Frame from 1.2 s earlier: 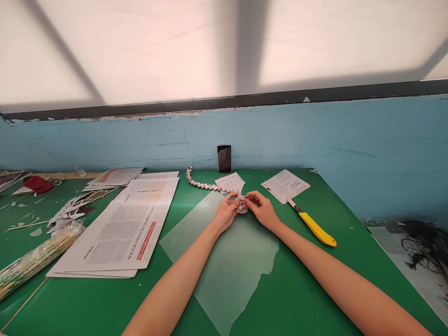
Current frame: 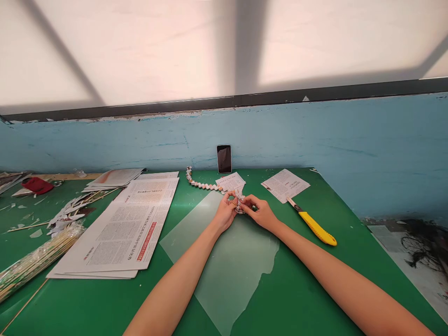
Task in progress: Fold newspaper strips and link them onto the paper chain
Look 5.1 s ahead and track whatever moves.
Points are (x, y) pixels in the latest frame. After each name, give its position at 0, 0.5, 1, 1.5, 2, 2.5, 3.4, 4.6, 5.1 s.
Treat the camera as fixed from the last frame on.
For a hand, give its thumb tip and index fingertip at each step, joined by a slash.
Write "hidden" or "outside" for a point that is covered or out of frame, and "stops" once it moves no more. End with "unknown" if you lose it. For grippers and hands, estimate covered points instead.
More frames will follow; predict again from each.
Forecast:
left hand: (239, 197)/(235, 197) (240, 197)/(237, 197) (243, 199)/(240, 196) (243, 199)/(241, 197) (243, 198)/(241, 197) (244, 199)/(242, 198) (244, 200)/(242, 198) (246, 206)/(250, 201) (245, 206)/(249, 202)
right hand: (242, 206)/(242, 206) (245, 203)/(247, 208) (247, 201)/(249, 207) (246, 201)/(250, 207) (246, 201)/(250, 207) (247, 200)/(250, 207) (248, 203)/(246, 201) (245, 203)/(248, 200) (248, 199)/(247, 199)

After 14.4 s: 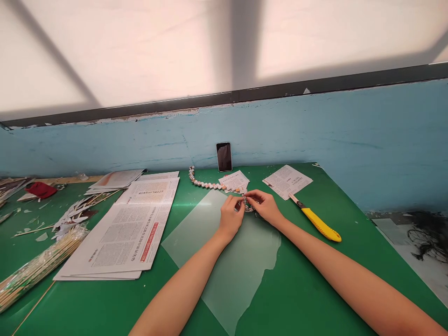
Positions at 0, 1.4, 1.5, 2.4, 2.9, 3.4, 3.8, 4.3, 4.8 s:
left hand: (242, 202)/(246, 201) (243, 201)/(246, 200) (243, 201)/(246, 200) (244, 200)/(247, 198) (244, 197)/(244, 195) (247, 199)/(244, 198) (245, 198)/(245, 196) (242, 196)/(240, 197) (240, 195)/(237, 196)
right hand: (247, 198)/(245, 196) (247, 198)/(246, 196) (247, 198)/(246, 196) (248, 197)/(247, 195) (247, 198)/(247, 195) (247, 199)/(246, 196) (248, 199)/(246, 196) (250, 205)/(244, 201) (242, 208)/(240, 199)

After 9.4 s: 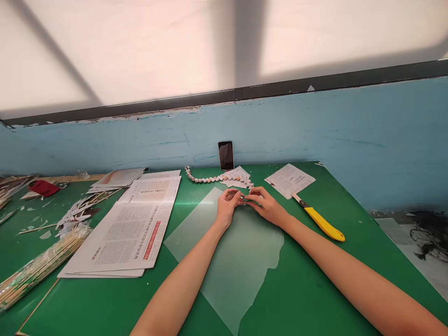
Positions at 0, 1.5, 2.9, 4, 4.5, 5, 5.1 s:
left hand: (241, 192)/(239, 192) (247, 195)/(244, 197) (248, 196)/(245, 200) (249, 198)/(247, 197) (248, 198)/(245, 196) (249, 200)/(241, 197) (249, 200)/(240, 195)
right hand: (251, 203)/(244, 198) (252, 200)/(249, 200) (251, 201)/(252, 203) (253, 199)/(248, 199) stops

